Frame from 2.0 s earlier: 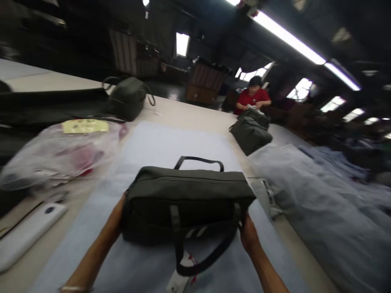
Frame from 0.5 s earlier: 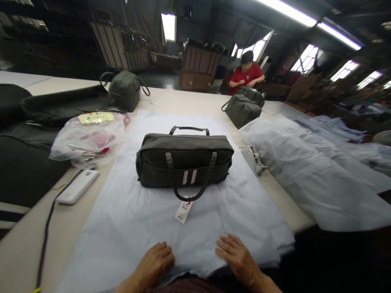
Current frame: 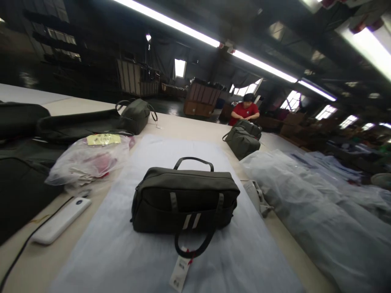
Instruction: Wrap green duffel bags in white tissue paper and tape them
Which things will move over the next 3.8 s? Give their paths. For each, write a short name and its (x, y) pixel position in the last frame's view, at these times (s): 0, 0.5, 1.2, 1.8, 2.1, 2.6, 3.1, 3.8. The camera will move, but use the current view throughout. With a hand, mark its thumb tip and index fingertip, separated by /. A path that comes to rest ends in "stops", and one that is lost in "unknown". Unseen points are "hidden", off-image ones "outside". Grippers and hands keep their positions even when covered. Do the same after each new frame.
green duffel bag with two white stripes: (185, 201) (186, 199) (188, 198) (188, 189) (190, 190) (175, 194) (188, 205) (189, 195)

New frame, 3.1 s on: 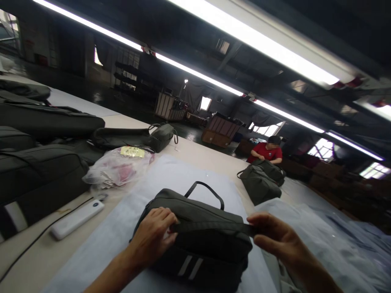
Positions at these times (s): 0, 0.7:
green duffel bag with two white stripes: (192, 242) (195, 229)
left hand: (169, 232)/(174, 229) (209, 187)/(209, 200)
right hand: (255, 236)/(250, 222) (234, 199)/(227, 183)

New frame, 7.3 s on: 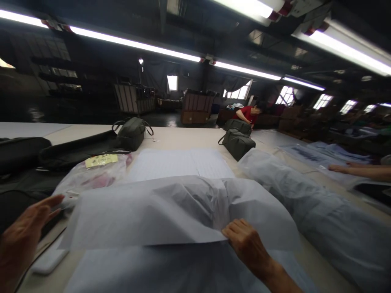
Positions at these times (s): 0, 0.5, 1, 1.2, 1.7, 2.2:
right hand: (226, 230)/(227, 240) (238, 232)/(233, 233) (222, 230)/(224, 240) (224, 231)/(226, 241) (228, 246)/(223, 237) outside

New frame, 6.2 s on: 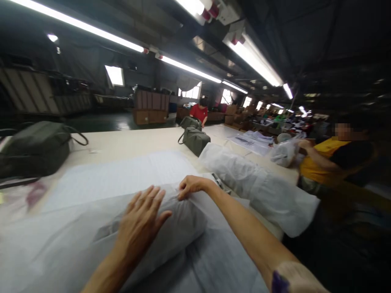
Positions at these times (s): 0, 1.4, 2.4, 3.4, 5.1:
white tissue paper sheet: (134, 236) (166, 209) (149, 223) (139, 232) hidden
left hand: (168, 211)/(166, 195) (171, 199)/(168, 196) stops
right hand: (178, 202)/(182, 199) (224, 177)/(220, 183) (223, 177)/(225, 180) (178, 198)/(175, 197) (223, 189)/(224, 191)

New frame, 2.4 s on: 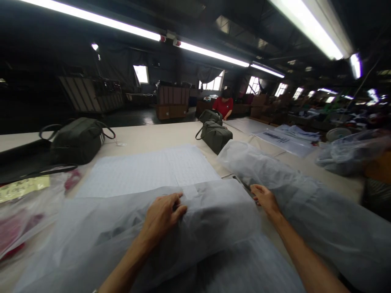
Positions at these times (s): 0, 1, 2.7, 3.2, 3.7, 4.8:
white tissue paper sheet: (156, 232) (143, 241) hidden hidden (177, 242) (154, 247)
right hand: (250, 185)/(252, 187) (190, 207)/(187, 204) (247, 195)/(248, 198) (258, 198)/(259, 202) unknown

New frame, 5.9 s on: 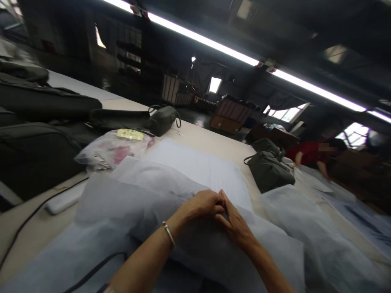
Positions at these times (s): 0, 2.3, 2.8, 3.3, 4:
white tissue paper sheet: (189, 228) hidden hidden (188, 222) (175, 215)

